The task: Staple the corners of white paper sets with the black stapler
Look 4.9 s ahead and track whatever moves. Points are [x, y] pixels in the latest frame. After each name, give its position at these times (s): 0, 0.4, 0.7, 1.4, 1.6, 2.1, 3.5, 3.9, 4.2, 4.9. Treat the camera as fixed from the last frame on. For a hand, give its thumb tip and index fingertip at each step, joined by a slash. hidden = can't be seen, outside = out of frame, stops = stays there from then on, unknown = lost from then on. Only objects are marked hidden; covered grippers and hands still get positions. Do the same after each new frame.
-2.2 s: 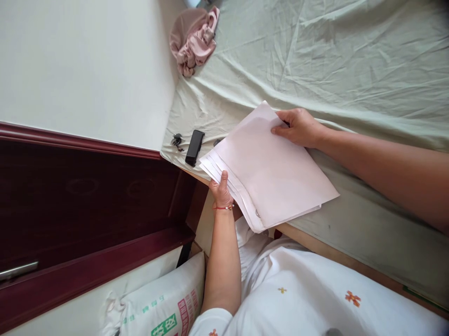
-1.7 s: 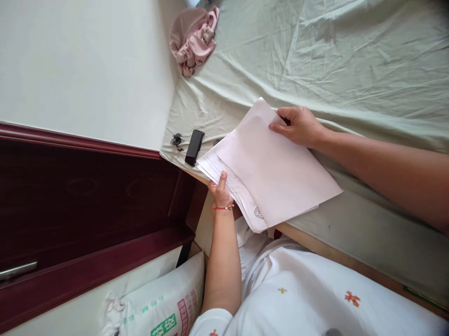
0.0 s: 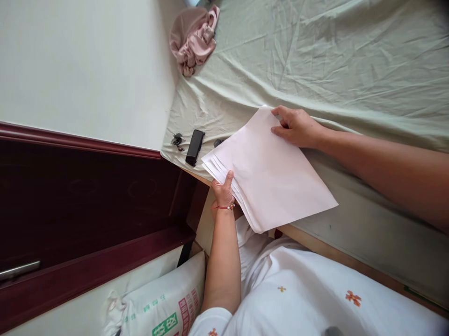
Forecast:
right hand: [273, 131]/[267, 120] [272, 133]/[267, 123] [272, 133]/[266, 121] [272, 133]/[265, 118] [272, 134]/[265, 119] [271, 134]/[265, 118] [273, 134]/[266, 120] [270, 135]/[264, 120] [272, 134]/[265, 119] [270, 140]/[262, 121]

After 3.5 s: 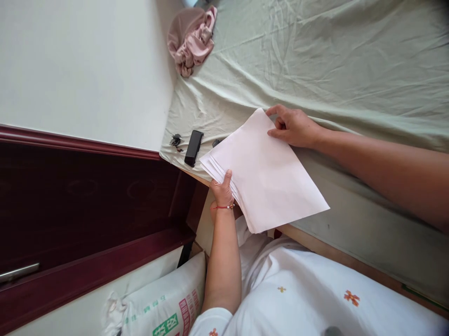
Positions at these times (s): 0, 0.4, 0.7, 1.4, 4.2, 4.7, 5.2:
stack of white paper sheets: [264, 173] [263, 172] [263, 172] [261, 175] [234, 140] [238, 140] [230, 145]
right hand: [272, 134]/[264, 120] [269, 135]/[262, 120] [270, 134]/[263, 119] [268, 140]/[260, 121] [272, 145]/[268, 134] [271, 144]/[268, 134] [268, 151]/[261, 133]

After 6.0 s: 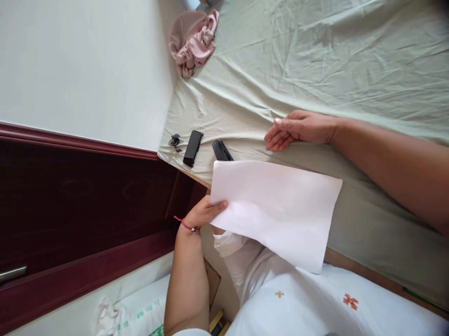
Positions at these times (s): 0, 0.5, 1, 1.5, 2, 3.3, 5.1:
stack of white paper sheets: [267, 173] [294, 192] [289, 184] [284, 172] [286, 172] [290, 171] [279, 168]
right hand: [267, 117]/[267, 140] [272, 155]/[286, 154] [275, 146]/[283, 145] [275, 138]/[282, 138] [277, 138]/[284, 137] [275, 137]/[283, 137] [275, 133]/[282, 129]

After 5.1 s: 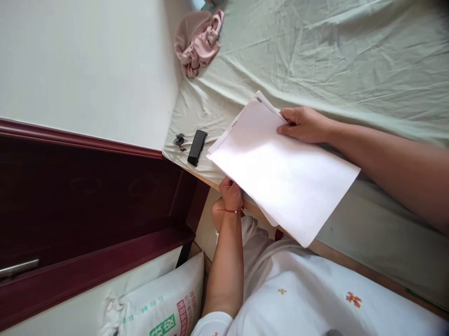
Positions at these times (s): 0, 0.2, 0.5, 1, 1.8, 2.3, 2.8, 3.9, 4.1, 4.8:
left hand: [241, 176]/[239, 176] [243, 176]/[240, 173] [241, 175]/[237, 175] [231, 172]/[231, 171] [227, 171]/[231, 169] [232, 172]/[232, 171] [232, 171]/[232, 172] stops
right hand: [279, 132]/[286, 128] [279, 131]/[288, 128] [276, 134]/[282, 131] [276, 134]/[273, 131] [277, 133]/[275, 132] [278, 139]/[275, 137] [280, 135]/[281, 132] [279, 131]/[287, 127] [277, 134]/[285, 130] [273, 137]/[285, 133]

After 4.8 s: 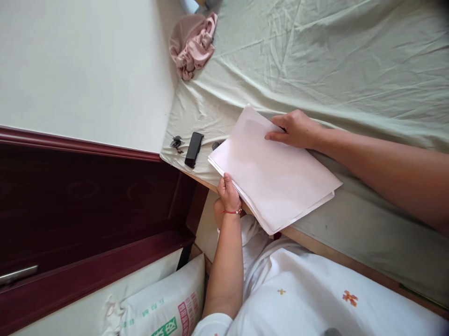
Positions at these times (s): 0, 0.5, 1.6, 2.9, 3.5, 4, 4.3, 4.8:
stack of white paper sheets: [272, 170] [273, 175] [205, 145] [223, 173] [226, 167] [240, 152] [266, 172] [292, 181]
right hand: [268, 138]/[279, 133] [268, 137]/[283, 135] [259, 135]/[274, 145] [264, 160]/[264, 154] unknown

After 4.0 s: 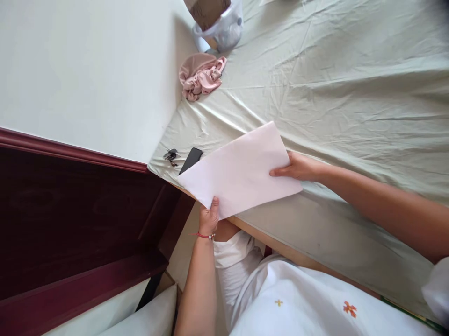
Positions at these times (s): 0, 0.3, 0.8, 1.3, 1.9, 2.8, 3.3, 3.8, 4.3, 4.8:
stack of white paper sheets: [243, 172] [266, 192] [290, 201] [285, 192] [285, 193] [283, 192] [283, 190] stops
left hand: [217, 196]/[217, 192] [228, 200]/[229, 199] [240, 195]/[236, 191] [232, 187]/[219, 184] [229, 183]/[220, 184] [234, 184]/[233, 189] [225, 185]/[225, 184] [225, 185]/[227, 171] [225, 190]/[230, 172] [230, 188]/[220, 172]
right hand: [269, 176]/[268, 170] [301, 167]/[299, 148] [276, 166]/[294, 169] [280, 164]/[293, 171] [283, 164]/[295, 169] [282, 162]/[297, 167] [284, 160]/[299, 165] [283, 160]/[298, 165] [282, 160]/[299, 165] [284, 157]/[299, 162]

